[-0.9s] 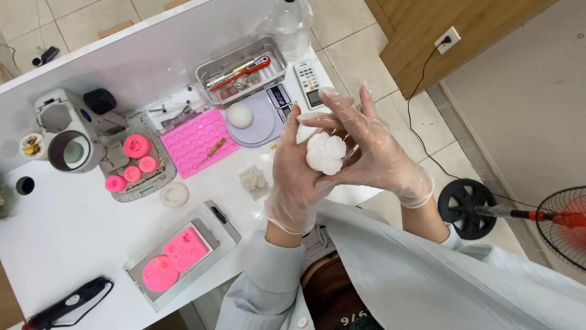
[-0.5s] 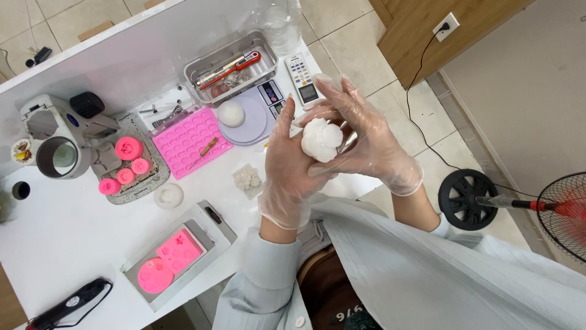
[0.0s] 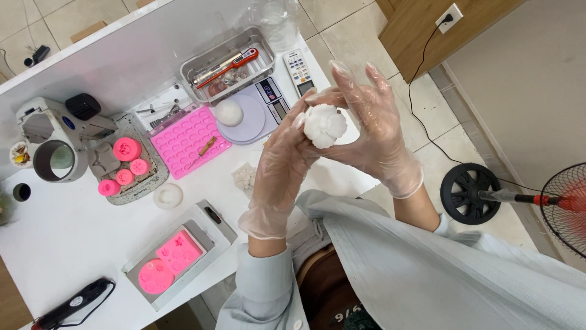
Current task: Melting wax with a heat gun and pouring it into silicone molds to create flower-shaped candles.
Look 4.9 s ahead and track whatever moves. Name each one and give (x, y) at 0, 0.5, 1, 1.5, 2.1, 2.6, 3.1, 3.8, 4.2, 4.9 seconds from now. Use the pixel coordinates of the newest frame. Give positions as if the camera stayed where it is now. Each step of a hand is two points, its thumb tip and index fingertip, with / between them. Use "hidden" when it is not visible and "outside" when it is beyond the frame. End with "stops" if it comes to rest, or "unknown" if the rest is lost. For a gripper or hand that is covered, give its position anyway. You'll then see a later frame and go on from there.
white flower-shaped candle: (324, 126) (328, 126) (320, 128) (300, 121) (279, 120) (257, 107) (249, 106) (244, 103) hidden hidden
round white silicone mold: (229, 113) (229, 113) (229, 113) (229, 113) (229, 113) (229, 113) (229, 113) (229, 113) (223, 105) (208, 69)
left hand: (295, 121)/(311, 95) (305, 128)/(313, 105) (298, 128)/(311, 106) (279, 124)/(290, 105) (264, 127)/(273, 116) (264, 163)/(273, 154) (268, 178)/(277, 168) (267, 185)/(277, 172) (263, 188)/(272, 175) (222, 61)/(185, 50)
right hand: (308, 148)/(337, 69) (314, 148)/(341, 72) (309, 152)/(330, 75) (287, 148)/(296, 77) (279, 140)/(263, 88) (256, 119)/(252, 85) (248, 122)/(241, 89) (238, 116)/(231, 76) (226, 121)/(217, 81) (202, 89)/(186, 17)

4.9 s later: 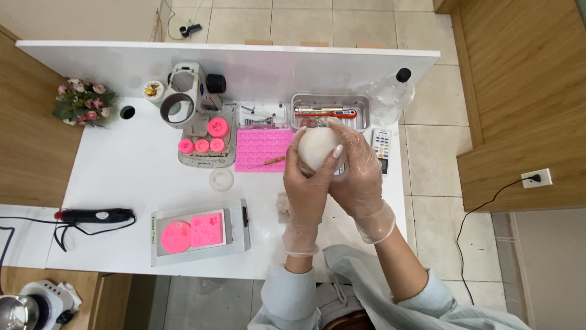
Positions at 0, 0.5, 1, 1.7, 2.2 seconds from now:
round white silicone mold: (319, 148) (322, 159) (326, 161) (333, 171) (334, 166)
left hand: (333, 150)/(310, 128) (330, 159)/(323, 146) (322, 151)/(322, 146) (331, 145)/(337, 155) (322, 137)/(331, 159)
right hand: (308, 162)/(331, 121) (329, 180)/(345, 133) (350, 152)/(346, 150) (363, 151)/(335, 166) (366, 143)/(334, 166)

